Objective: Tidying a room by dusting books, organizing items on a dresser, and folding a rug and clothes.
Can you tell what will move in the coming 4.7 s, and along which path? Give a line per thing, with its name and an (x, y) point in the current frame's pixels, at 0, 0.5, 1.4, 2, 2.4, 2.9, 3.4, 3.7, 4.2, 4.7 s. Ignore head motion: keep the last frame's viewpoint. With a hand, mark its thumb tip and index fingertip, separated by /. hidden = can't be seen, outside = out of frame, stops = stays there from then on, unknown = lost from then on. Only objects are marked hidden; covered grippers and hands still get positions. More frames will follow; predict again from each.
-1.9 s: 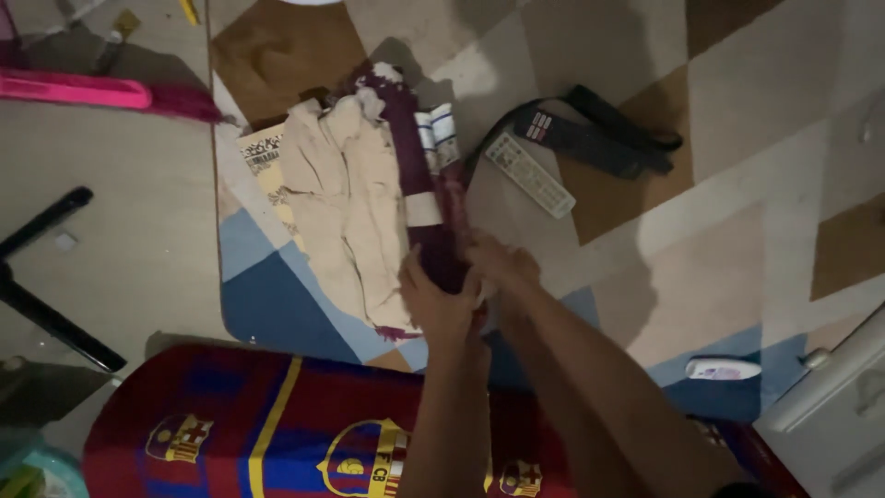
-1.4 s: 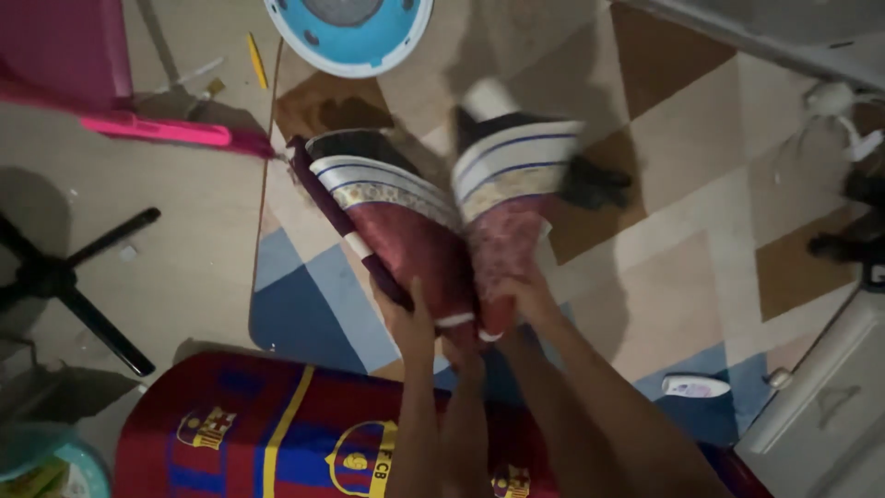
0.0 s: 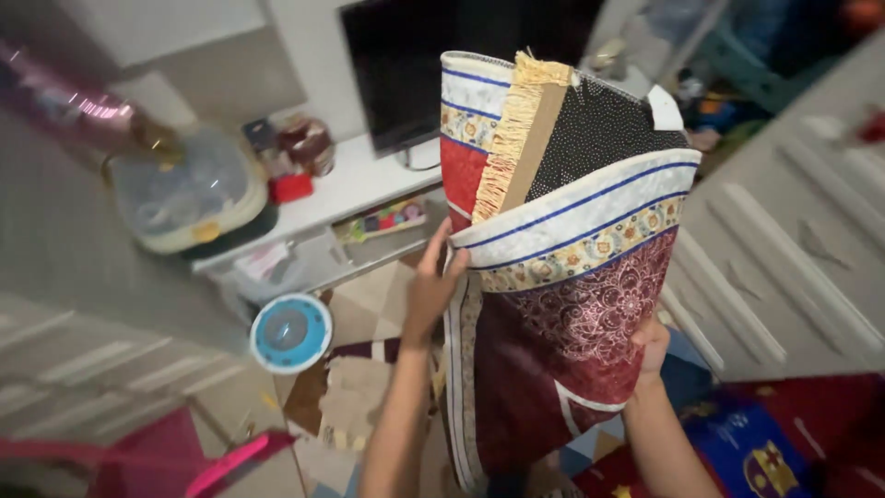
red prayer rug with black backing and gold fringe: (567, 263) (720, 317) (693, 368) (697, 344) (690, 344) (635, 270) (687, 282) (614, 274) (586, 210) (677, 268)
left hand: (459, 251)/(441, 221) (596, 334)/(610, 315) (769, 340)/(745, 332) (685, 272)/(698, 250) (601, 242)/(624, 203) (655, 224)/(699, 219) (676, 230)/(701, 238) (655, 240)/(685, 247) (511, 129)/(524, 100) (585, 195)/(585, 190)
right hand: (639, 335)/(604, 284) (787, 383)/(780, 365) (792, 350)/(798, 311) (851, 331)/outside outside (730, 309)/(777, 274) (669, 281)/(743, 254) (639, 268)/(638, 266) (698, 254)/(671, 251) (790, 179)/(757, 183)

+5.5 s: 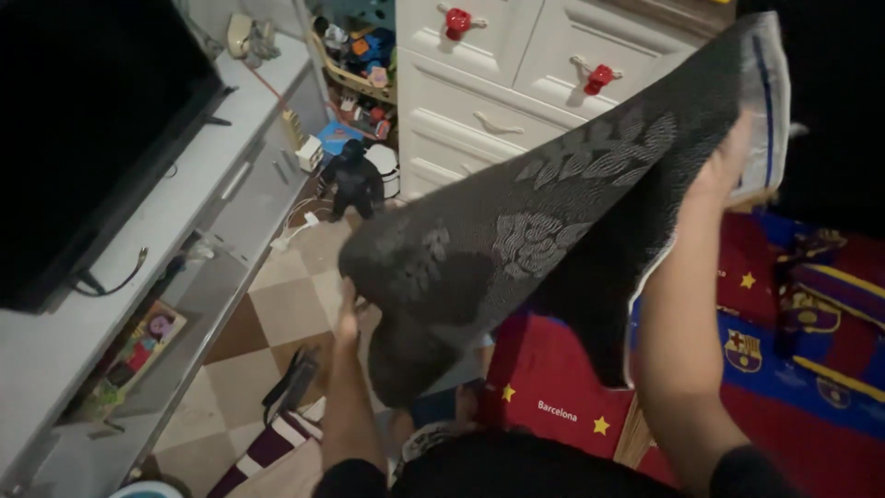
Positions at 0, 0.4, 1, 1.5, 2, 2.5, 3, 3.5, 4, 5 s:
red prayer rug with black backing and gold fringe: (553, 235) (573, 254) (462, 258) (455, 249) (452, 251) (433, 231) (483, 301) (623, 335) (646, 384) (578, 387)
left hand: (345, 279)/(361, 285) (374, 309)/(388, 301) (347, 286)/(338, 268) (247, 228)/(231, 203) (236, 214)/(201, 184) (211, 202)/(195, 180) (326, 218)/(329, 225) (570, 165)/(575, 159) (591, 191)/(610, 182) (588, 250)/(583, 244)
right hand: (731, 90)/(715, 83) (749, 116)/(733, 104) (637, 205)/(636, 183) (718, 170)/(717, 161) (718, 177)/(722, 169) (682, 197)/(680, 189) (695, 336)/(691, 335) outside outside outside

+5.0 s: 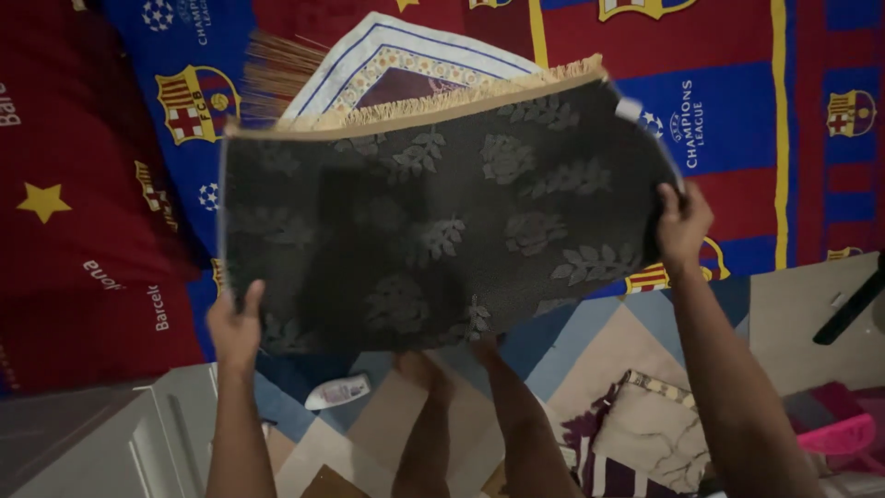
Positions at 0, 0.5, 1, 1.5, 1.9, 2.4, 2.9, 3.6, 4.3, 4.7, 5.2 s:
red prayer rug with black backing and gold fringe: (442, 214) (426, 180) (417, 194) (432, 185) (384, 175) (394, 174) (428, 169) (265, 152) (227, 127) (185, 69) (167, 217)
left hand: (267, 291)/(259, 297) (373, 287)/(343, 270) (408, 324)/(413, 292) (334, 217)/(340, 186) (418, 252)/(410, 211) (325, 254)/(282, 272) (284, 236)/(242, 255) (104, 290)/(111, 252) (53, 265)/outside outside outside
right hand: (667, 186)/(663, 186) (608, 214)/(672, 198) (573, 255)/(584, 255) (586, 144)/(588, 138) (446, 204)/(441, 169) (493, 196)/(544, 163) (606, 153)/(636, 131) (529, 135)/(569, 107) (227, 113)/(199, 73) (123, 92)/(27, 19) (64, 85)/(4, 65)

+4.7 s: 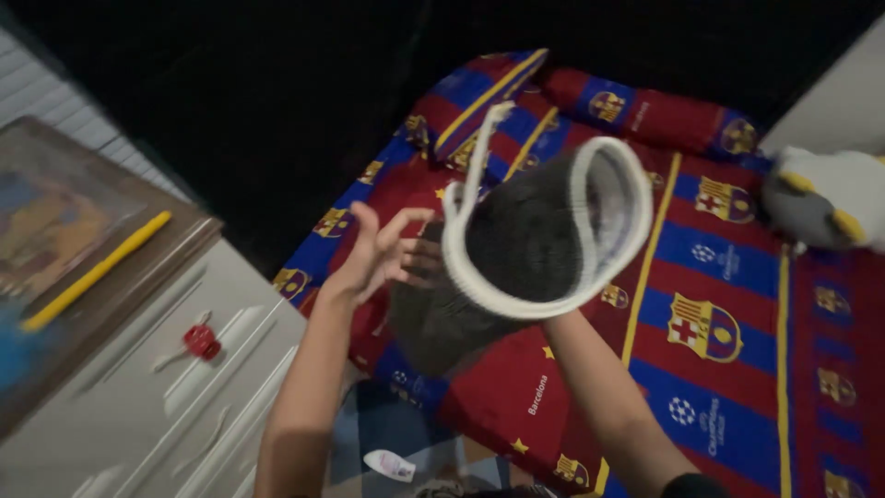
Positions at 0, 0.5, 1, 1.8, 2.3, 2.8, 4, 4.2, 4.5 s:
red prayer rug with black backing and gold fringe: (512, 256) (445, 298) (437, 255) (452, 240) (469, 218) (411, 188) (407, 224) (388, 194) (341, 159)
left hand: (356, 217)/(434, 223) (388, 270)/(393, 256) (398, 202)/(388, 188) (373, 242)/(333, 224) (369, 306)/(339, 308) (437, 313)/(386, 302) (355, 251)/(318, 245) (345, 240)/(317, 222) (300, 240)/(275, 214)
right hand: (483, 247)/(480, 208) (466, 231)/(457, 213) (485, 223)/(459, 205) (511, 214)/(501, 189) (541, 187)/(528, 166) (479, 188)/(456, 181) (404, 348)/(432, 257) (393, 302)/(419, 234) (387, 225)/(380, 193)

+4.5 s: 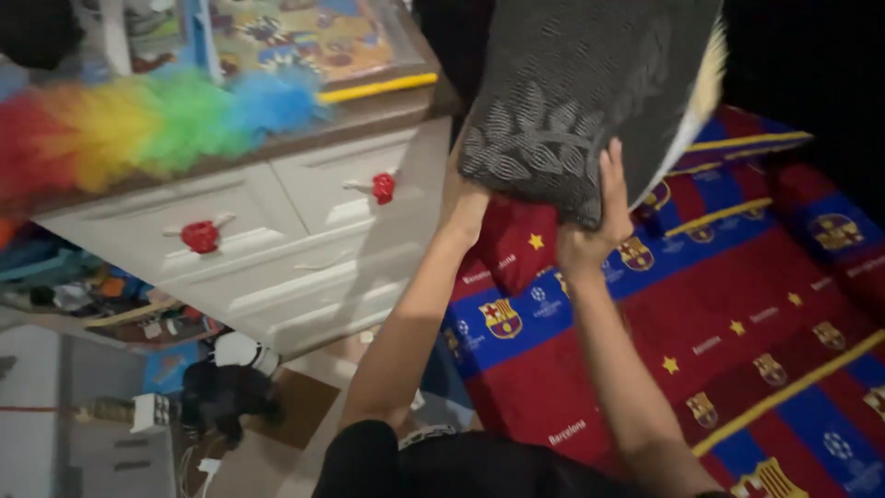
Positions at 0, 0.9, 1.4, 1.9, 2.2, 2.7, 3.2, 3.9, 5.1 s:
red prayer rug with black backing and gold fringe: (588, 97) outside outside outside (322, 2) (324, 19) outside hidden hidden
left hand: (495, 149)/(488, 112) (259, 71)/(291, 39) (241, 83)/outside (284, 99)/(258, 35) outside (346, 14)/outside (312, 2)/outside outside outside
right hand: (583, 185)/(605, 151) (362, 31)/outside (431, 39)/outside (433, 57)/(386, 36) (391, 41)/(391, 18) (374, 30)/outside outside outside outside

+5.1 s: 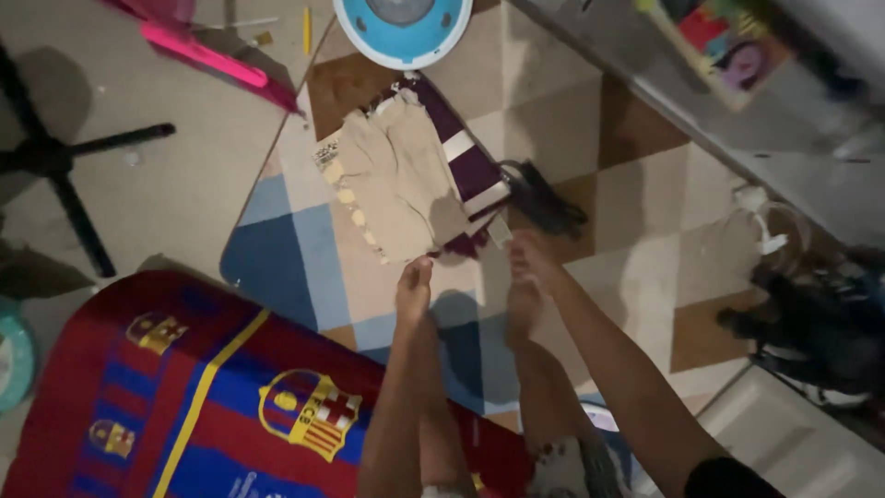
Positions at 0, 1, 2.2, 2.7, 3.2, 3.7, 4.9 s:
purple and white striped rug: (459, 155) (437, 145) (615, 353) (719, 232) (872, 386) (819, 430) (732, 417)
left hand: (427, 259)/(428, 255) (470, 257)/(455, 233) unknown
right hand: (510, 241)/(511, 235) (474, 223)/(473, 224) outside (771, 484)/(777, 472) outside unknown

